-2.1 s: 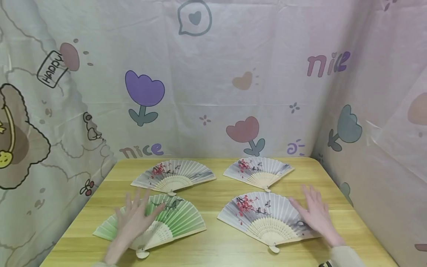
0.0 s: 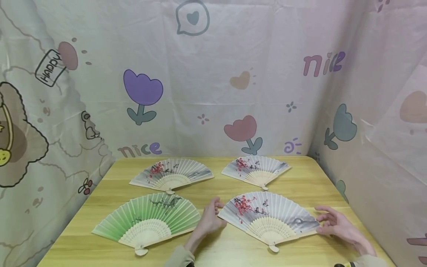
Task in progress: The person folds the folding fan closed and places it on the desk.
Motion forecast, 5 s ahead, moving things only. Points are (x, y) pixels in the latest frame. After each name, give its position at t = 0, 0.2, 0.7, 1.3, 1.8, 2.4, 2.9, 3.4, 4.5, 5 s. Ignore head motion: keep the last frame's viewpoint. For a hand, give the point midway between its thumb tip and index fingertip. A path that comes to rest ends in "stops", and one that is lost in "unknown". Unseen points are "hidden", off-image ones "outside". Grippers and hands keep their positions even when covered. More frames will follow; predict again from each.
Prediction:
grey folding fan with red blossoms: (268, 217) (268, 217) (269, 223) (266, 226) (263, 218) (255, 197) (248, 182) (241, 175) (224, 187) (224, 191)
left hand: (218, 214) (220, 214) (223, 220) (222, 221) (218, 211) (204, 194) (195, 186) (191, 183) (206, 183) (209, 182)
right hand: (315, 221) (314, 222) (312, 224) (309, 226) (304, 216) (298, 199) (277, 190) (254, 192) (230, 202) (227, 207)

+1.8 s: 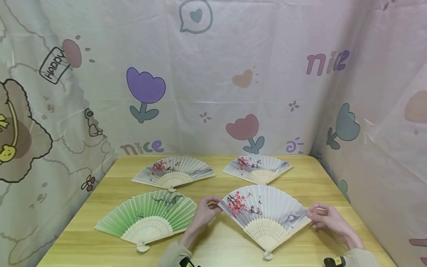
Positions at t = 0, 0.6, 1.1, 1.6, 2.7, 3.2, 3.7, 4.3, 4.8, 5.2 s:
grey folding fan with red blossoms: (264, 217) (256, 196) (249, 181) (242, 174) (225, 186) (225, 190) (225, 193) (226, 196) stops
left hand: (219, 210) (205, 193) (196, 184) (192, 181) (207, 182) (210, 180) (214, 180) (218, 180) (222, 180) (223, 180)
right hand: (306, 216) (299, 199) (279, 190) (255, 191) (231, 201) (228, 206) (226, 209) stops

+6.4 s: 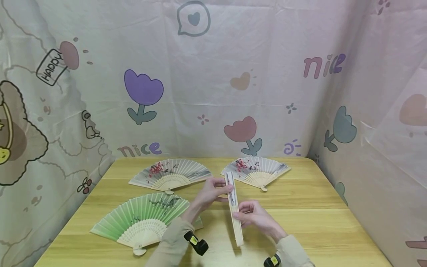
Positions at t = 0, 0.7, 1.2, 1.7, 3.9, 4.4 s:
grey folding fan with red blossoms: (234, 205) (252, 212) (263, 219) stops
left hand: (229, 189) (244, 191) (252, 199) (253, 198) (233, 184) (234, 181)
right hand: (230, 219) (253, 225) (265, 228) (265, 226) (265, 183) (263, 182)

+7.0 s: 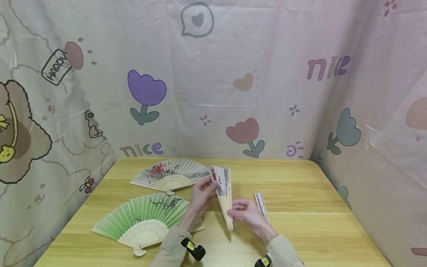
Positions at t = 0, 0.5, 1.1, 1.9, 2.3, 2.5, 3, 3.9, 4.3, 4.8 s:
grey folding fan with red blossoms: (224, 194) (224, 199) (225, 201) (225, 203) (225, 204) (225, 204) (227, 206) (241, 213) (244, 216) (247, 220)
left hand: (213, 182) (216, 186) (219, 187) (221, 189) (222, 191) (223, 191) (224, 193) (236, 202) (237, 198) (239, 201)
right hand: (223, 212) (223, 218) (221, 220) (221, 222) (221, 224) (221, 224) (223, 226) (241, 228) (244, 229) (247, 231)

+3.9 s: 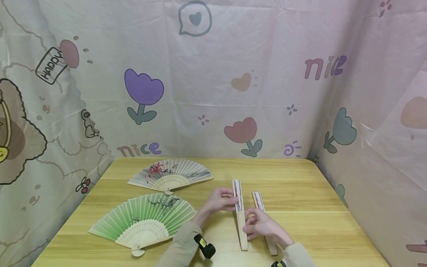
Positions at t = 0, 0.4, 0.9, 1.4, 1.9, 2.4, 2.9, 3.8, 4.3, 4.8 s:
grey folding fan with red blossoms: (240, 212) (243, 215) (245, 219) stops
left hand: (234, 201) (235, 198) (238, 200) (237, 202) (237, 201) (230, 193) (215, 194) (119, 210) (101, 223) unknown
right hand: (240, 227) (242, 228) (246, 230) (247, 231) (247, 228) (241, 215) (224, 217) (194, 223) (191, 227) (191, 229)

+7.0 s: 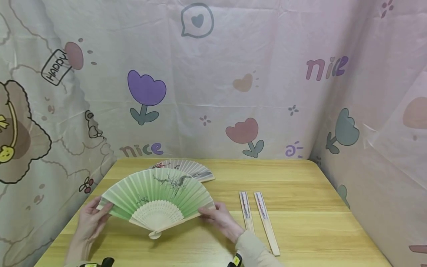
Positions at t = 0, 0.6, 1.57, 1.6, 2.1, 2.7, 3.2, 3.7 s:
green folding fan: (157, 200) (181, 186) (198, 192) (198, 192) (205, 189) (208, 195) (210, 196) (211, 199)
left hand: (103, 202) (131, 190) unknown
right hand: (194, 210) (200, 202) (206, 202) (206, 202) (210, 198) (205, 205) (205, 212) (204, 217)

